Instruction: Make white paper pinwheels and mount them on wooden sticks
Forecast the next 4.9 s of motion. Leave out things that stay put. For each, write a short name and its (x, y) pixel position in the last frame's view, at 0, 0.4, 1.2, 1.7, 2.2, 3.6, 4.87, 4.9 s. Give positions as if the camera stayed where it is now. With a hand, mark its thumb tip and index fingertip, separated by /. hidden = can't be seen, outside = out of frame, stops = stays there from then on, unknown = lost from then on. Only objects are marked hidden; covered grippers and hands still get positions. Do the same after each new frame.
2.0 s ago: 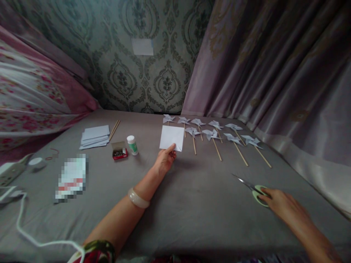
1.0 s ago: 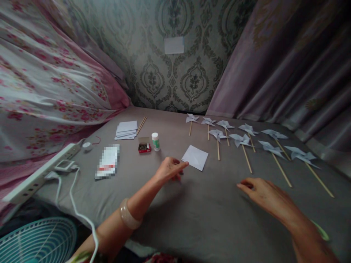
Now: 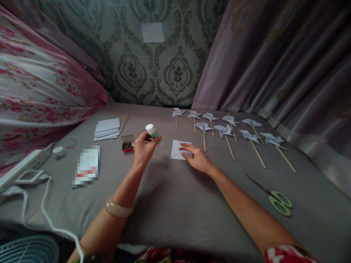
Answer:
green and white glue stick: (154, 134) (183, 143) (189, 141) (185, 141) stops
left hand: (160, 137)/(156, 138) (186, 146)/(183, 145) (182, 163)/(182, 162) (183, 163)/(182, 159) (184, 163)/(184, 155) stops
right hand: (182, 154)/(178, 149) (188, 149)/(187, 145) (187, 138)/(191, 140) (181, 141)/(185, 143) stops

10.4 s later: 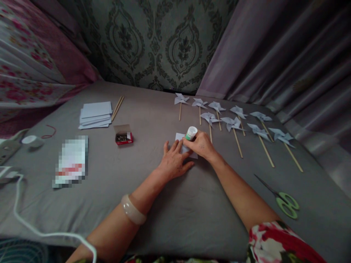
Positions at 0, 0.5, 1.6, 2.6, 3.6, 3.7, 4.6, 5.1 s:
green and white glue stick: (190, 136) (191, 137) (234, 121) (152, 135) (141, 134) stops
left hand: (193, 163)/(192, 153) (194, 163)/(193, 153) (183, 144)/(179, 145) (158, 135)/(154, 131) (149, 135)/(140, 134) (149, 136)/(139, 135) (180, 159)/(180, 160) (181, 163)/(183, 163)
right hand: (185, 140)/(189, 141) (185, 140)/(189, 142) (233, 113)/(229, 113) (182, 163)/(182, 161) (191, 161)/(188, 164) (191, 161)/(188, 164) (196, 162)/(193, 163) (188, 167)/(188, 165)

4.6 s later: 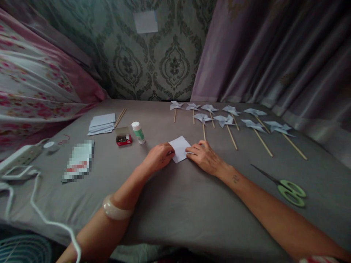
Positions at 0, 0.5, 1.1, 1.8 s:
right hand: (189, 156)/(187, 158) (181, 160)/(182, 159) (183, 153)/(182, 156) (183, 150)/(184, 153)

